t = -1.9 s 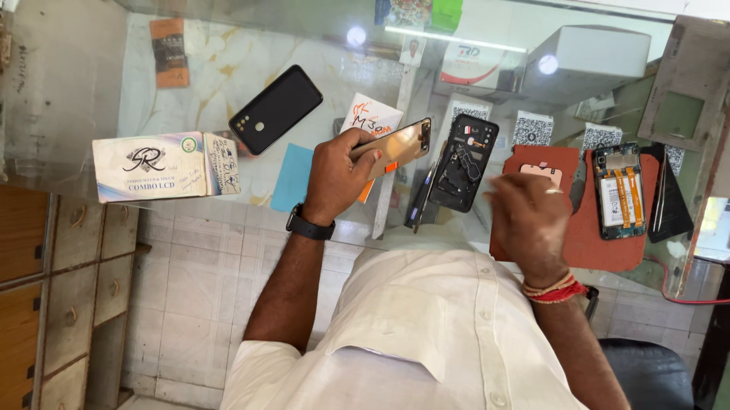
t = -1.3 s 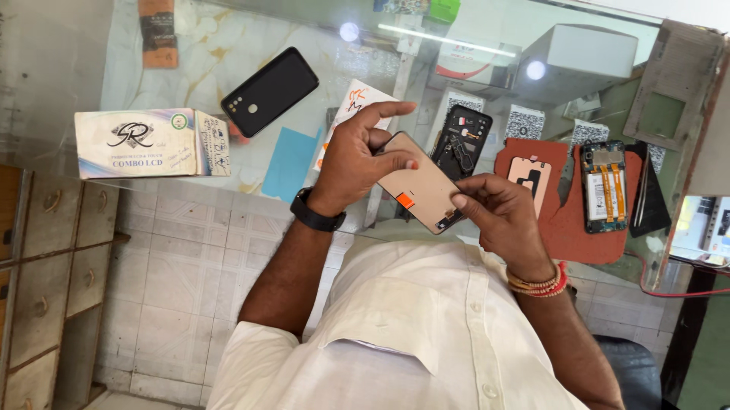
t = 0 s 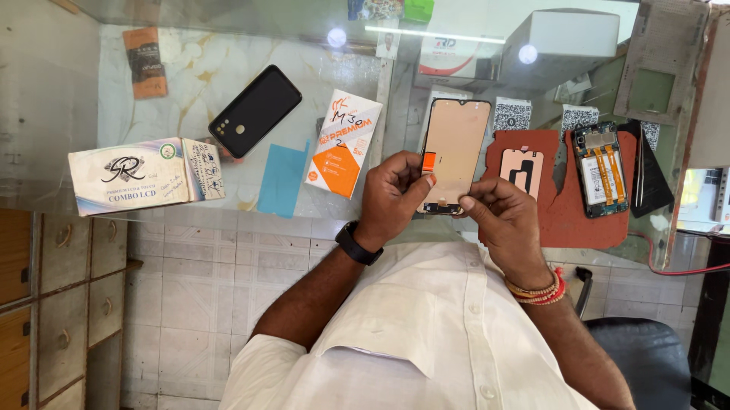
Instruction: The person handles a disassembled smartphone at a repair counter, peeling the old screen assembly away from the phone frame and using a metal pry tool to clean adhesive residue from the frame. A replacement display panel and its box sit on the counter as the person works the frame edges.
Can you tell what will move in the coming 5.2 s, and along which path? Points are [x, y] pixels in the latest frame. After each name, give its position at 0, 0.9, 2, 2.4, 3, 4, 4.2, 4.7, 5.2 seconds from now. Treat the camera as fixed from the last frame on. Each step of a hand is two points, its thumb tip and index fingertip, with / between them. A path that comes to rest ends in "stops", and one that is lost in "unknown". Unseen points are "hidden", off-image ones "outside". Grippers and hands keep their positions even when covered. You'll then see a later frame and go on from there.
replacement display panel with orange sticker: [453, 155] [462, 152] [457, 144] [459, 140] [494, 137] [460, 154] [462, 158] [469, 156] [469, 161]
white and orange M30 packet: [343, 143] [326, 126] [342, 103] stops
black phone case: [254, 112] [254, 112] [258, 105] [267, 111] [353, 138] [343, 143] stops
left hand: [433, 177]/[431, 173] [322, 125]/[313, 113] [285, 119]/[227, 72] [291, 119]/[241, 91] [378, 155]/[340, 116] [448, 160]/[442, 157] [442, 164]/[439, 156] [434, 171]/[414, 203] [444, 180]/[430, 203]
right hand: [465, 203]/[464, 193] [469, 198]/[469, 192] [462, 190]/[460, 184] [465, 187]/[463, 181] [495, 184]/[493, 180] [473, 200]/[471, 192] [474, 202]/[473, 194] [478, 200]/[477, 193] [478, 203]/[477, 200]

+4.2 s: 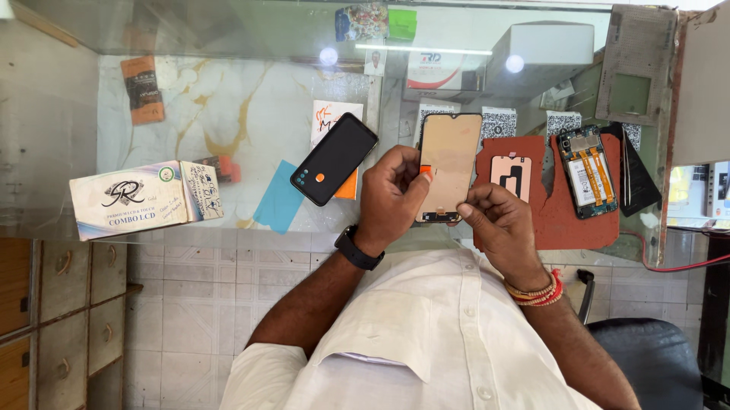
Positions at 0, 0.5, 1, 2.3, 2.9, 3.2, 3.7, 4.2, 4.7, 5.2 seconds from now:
left hand: [429, 173]/[426, 166] [420, 180]/[398, 210] [431, 188]/[414, 210] [436, 184]/[435, 182] [436, 182]/[436, 180] [437, 182]/[436, 180] [435, 184]/[435, 181] [434, 187]/[434, 184] [431, 184]/[429, 182] [440, 190]/[438, 192]
right hand: [463, 208]/[461, 200] [467, 206]/[465, 200] [467, 209]/[466, 206] [472, 208]/[467, 202] [480, 199]/[468, 196] [480, 199]/[468, 194] [476, 199]/[466, 196] [475, 203]/[466, 197] [476, 204]/[472, 191] [454, 210]/[461, 183]

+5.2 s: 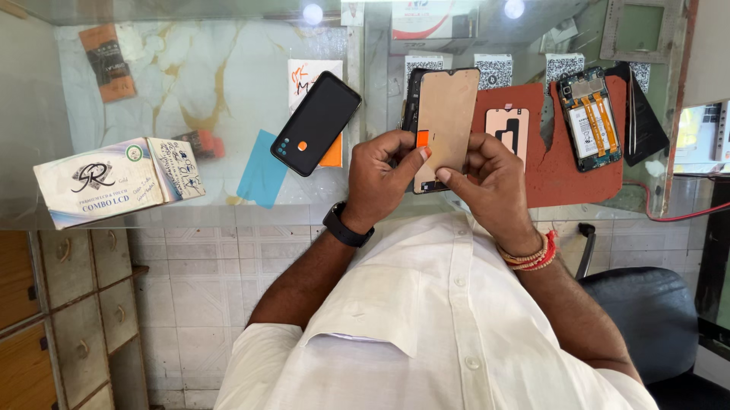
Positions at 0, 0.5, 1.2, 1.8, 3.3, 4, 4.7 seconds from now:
replacement display panel with orange sticker: [445, 129] [445, 132] [311, 113] stops
phone frame with battery: [590, 118] [590, 118] [590, 118] [590, 118] [597, 116] [587, 116] [527, 134]
left hand: [425, 150]/[424, 152] [428, 152]/[429, 152] [306, 112]/[302, 116] [312, 118]/[299, 114] [288, 121]/[284, 123] [528, 177]/[522, 150] [575, 151]/[569, 134]
right hand: [442, 171]/[449, 141] [459, 163]/[455, 146] [615, 155]/[615, 174] [578, 155]/[582, 149] [595, 141]/[675, 106] [615, 147]/[714, 99] [630, 188]/[611, 185]

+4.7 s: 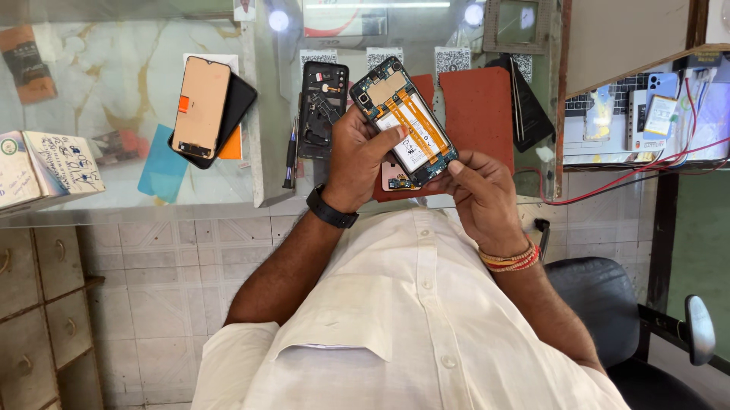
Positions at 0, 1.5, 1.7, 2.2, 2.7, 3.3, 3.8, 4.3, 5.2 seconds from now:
phone frame with battery: [404, 121] [312, 131] [306, 132] [321, 135] [360, 128] [502, 104] [503, 109] [493, 108] [485, 109]
metal tweezers: [517, 102] [517, 102] [517, 102] [517, 102] [517, 102] [520, 87] [549, 124] [507, 178] [504, 182]
left hand: [401, 128]/[396, 113] [260, 111]/[300, 43] [258, 127]/[294, 48] [286, 145]/[314, 46] [348, 143]/[355, 53] [526, 113]/[504, 52] [510, 151]/[501, 68] [499, 147]/[490, 82] [491, 145]/[481, 86]
right hand: [457, 163]/[444, 161] [371, 177]/[387, 189] [363, 181]/[382, 197] [372, 183]/[391, 205] [385, 192]/[410, 211] [541, 99]/[551, 98] [565, 118]/[576, 110] [519, 139]/[527, 138] [514, 139]/[522, 142]

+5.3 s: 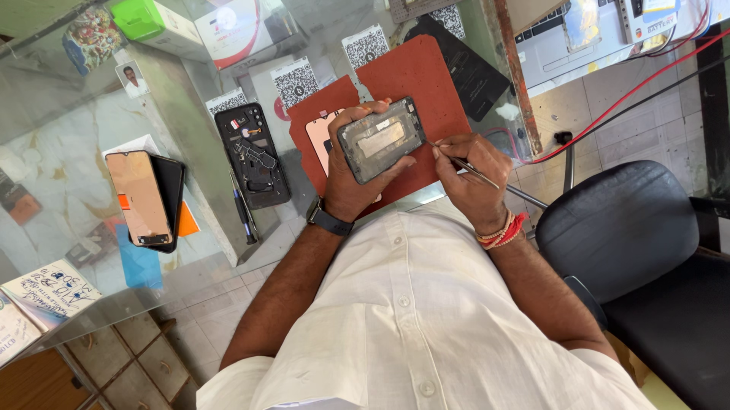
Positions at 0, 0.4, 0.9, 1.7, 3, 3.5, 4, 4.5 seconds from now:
metal tweezers: [465, 165] [466, 155] [470, 156] [472, 152] [474, 151] [472, 152] [476, 146] [475, 145]

